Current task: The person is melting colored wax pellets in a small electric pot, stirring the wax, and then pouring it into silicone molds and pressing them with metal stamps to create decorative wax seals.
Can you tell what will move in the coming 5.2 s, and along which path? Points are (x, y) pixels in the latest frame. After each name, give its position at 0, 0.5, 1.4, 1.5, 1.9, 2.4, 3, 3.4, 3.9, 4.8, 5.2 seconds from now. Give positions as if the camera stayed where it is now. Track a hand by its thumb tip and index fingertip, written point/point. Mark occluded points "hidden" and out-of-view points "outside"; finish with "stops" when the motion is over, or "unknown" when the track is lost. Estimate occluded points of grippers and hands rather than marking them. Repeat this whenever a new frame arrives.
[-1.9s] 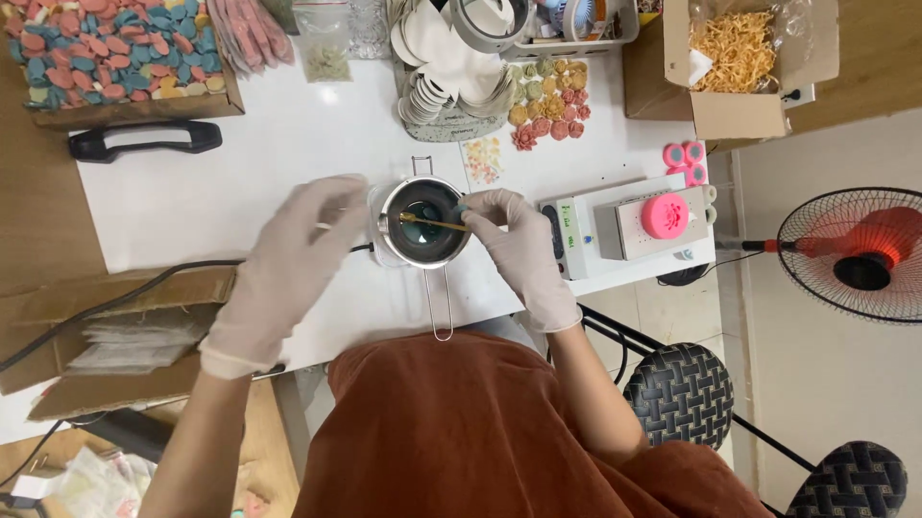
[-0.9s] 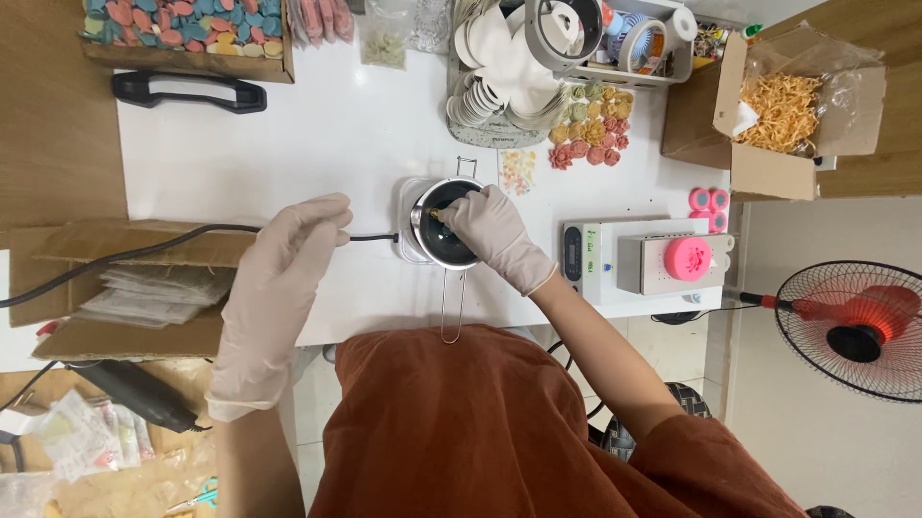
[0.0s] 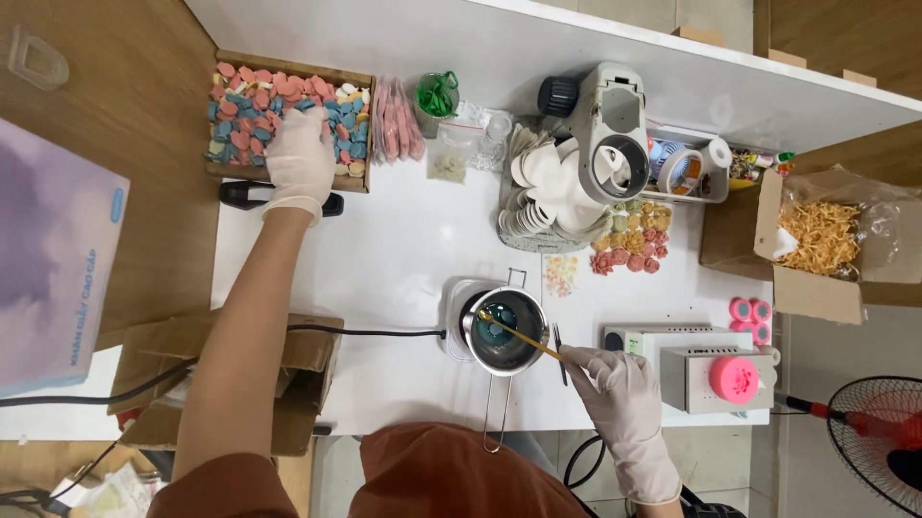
gold stirring spoon: (519, 335) (521, 327) (542, 356) (542, 356) (542, 356) (542, 356) (542, 356) (542, 356) (528, 343) (549, 356) (530, 328)
blue wax piece: hidden hidden (518, 269) (547, 323) (554, 391) (543, 366) hidden hidden hidden hidden hidden
left hand: (328, 129)/(320, 114) (346, 137)/(340, 127) (505, 274)/(511, 232) (530, 329)/(543, 297) (539, 390)/(548, 373) (491, 372)/(498, 345) (458, 345)/(462, 328) (456, 337)/(463, 322) (443, 364)/(451, 346) (454, 471)/(450, 449) (443, 495)/(441, 475)
right hand: (568, 365)/(568, 353) (562, 366)/(560, 352) (553, 396)/(578, 360) (564, 405)/(604, 358) (550, 411)/(565, 387) (545, 379)/(551, 368) (503, 309)/(506, 306) (566, 349)/(603, 328) (507, 316)/(504, 308) (517, 306)/(507, 311) (481, 288)/(483, 298)

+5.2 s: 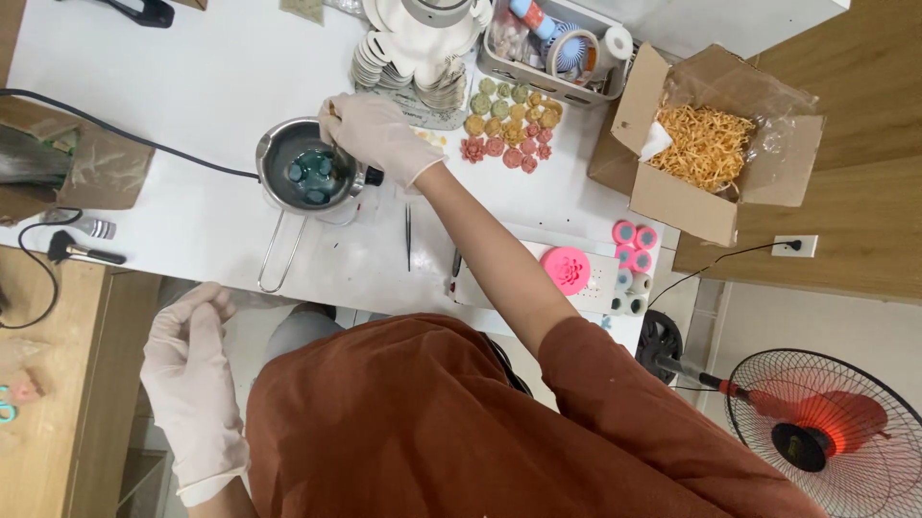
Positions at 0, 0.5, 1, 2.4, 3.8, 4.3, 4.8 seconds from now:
gold stirring spoon: (333, 141) (313, 146) (318, 171) (327, 172) (320, 154) (335, 145) (348, 157)
left hand: (205, 309)/(212, 292) (249, 282)/(214, 259) (308, 257)/(288, 205) (301, 228)/(294, 184) stops
right hand: (323, 125)/(330, 144) (304, 135)/(309, 150) (347, 166)/(336, 170) (373, 171)/(361, 172) (374, 162)/(363, 156) (389, 145)/(385, 145) (390, 150)/(388, 162)

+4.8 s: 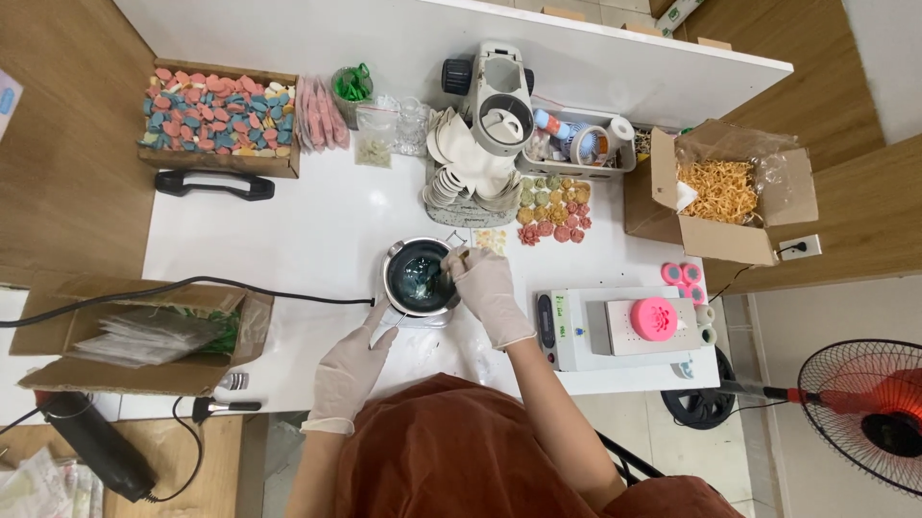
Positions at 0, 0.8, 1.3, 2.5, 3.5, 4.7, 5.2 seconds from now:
right hand: (451, 257)/(448, 267) (445, 265)/(440, 279) (440, 265)/(431, 275) (456, 256)/(452, 265) (442, 268)/(441, 276) stops

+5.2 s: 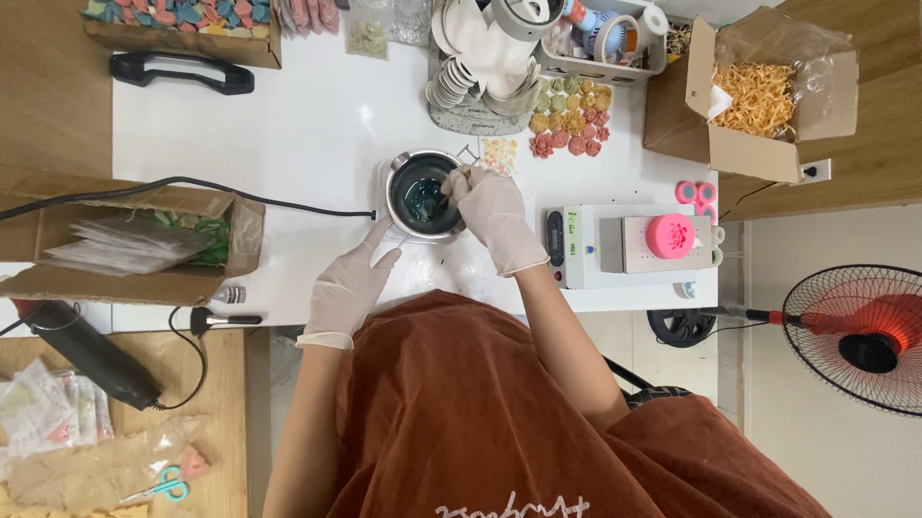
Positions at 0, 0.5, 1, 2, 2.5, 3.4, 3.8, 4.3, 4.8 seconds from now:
right hand: (455, 174)/(449, 192) (445, 182)/(437, 196) (439, 188)/(431, 201) (435, 188)/(430, 195) (437, 184)/(433, 198) (446, 169)/(441, 178) (446, 171)/(447, 186) (445, 178)/(445, 189) (437, 181)/(447, 197)

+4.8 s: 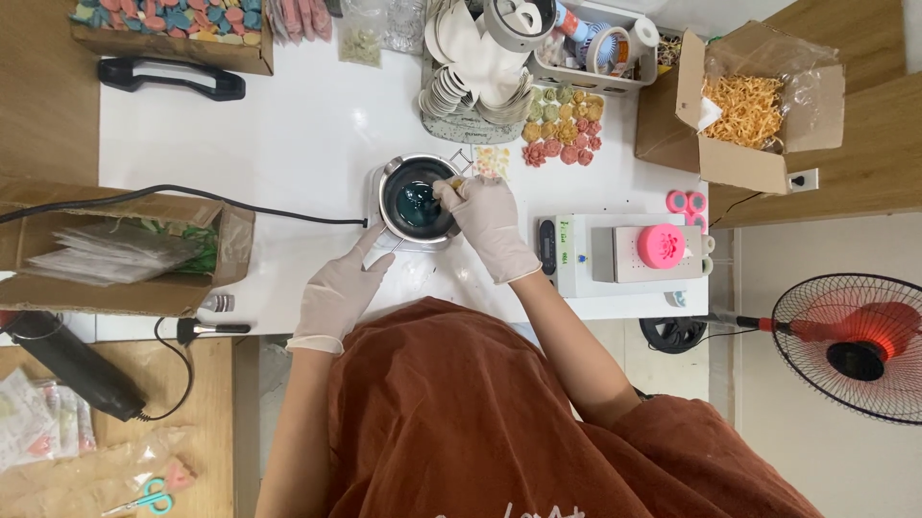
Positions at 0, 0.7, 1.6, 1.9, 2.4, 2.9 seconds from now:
right hand: (435, 186)/(443, 201) (454, 170)/(457, 176) (450, 174)/(440, 186) (449, 176)/(434, 184) (461, 165)/(450, 176) (456, 157)/(450, 172)

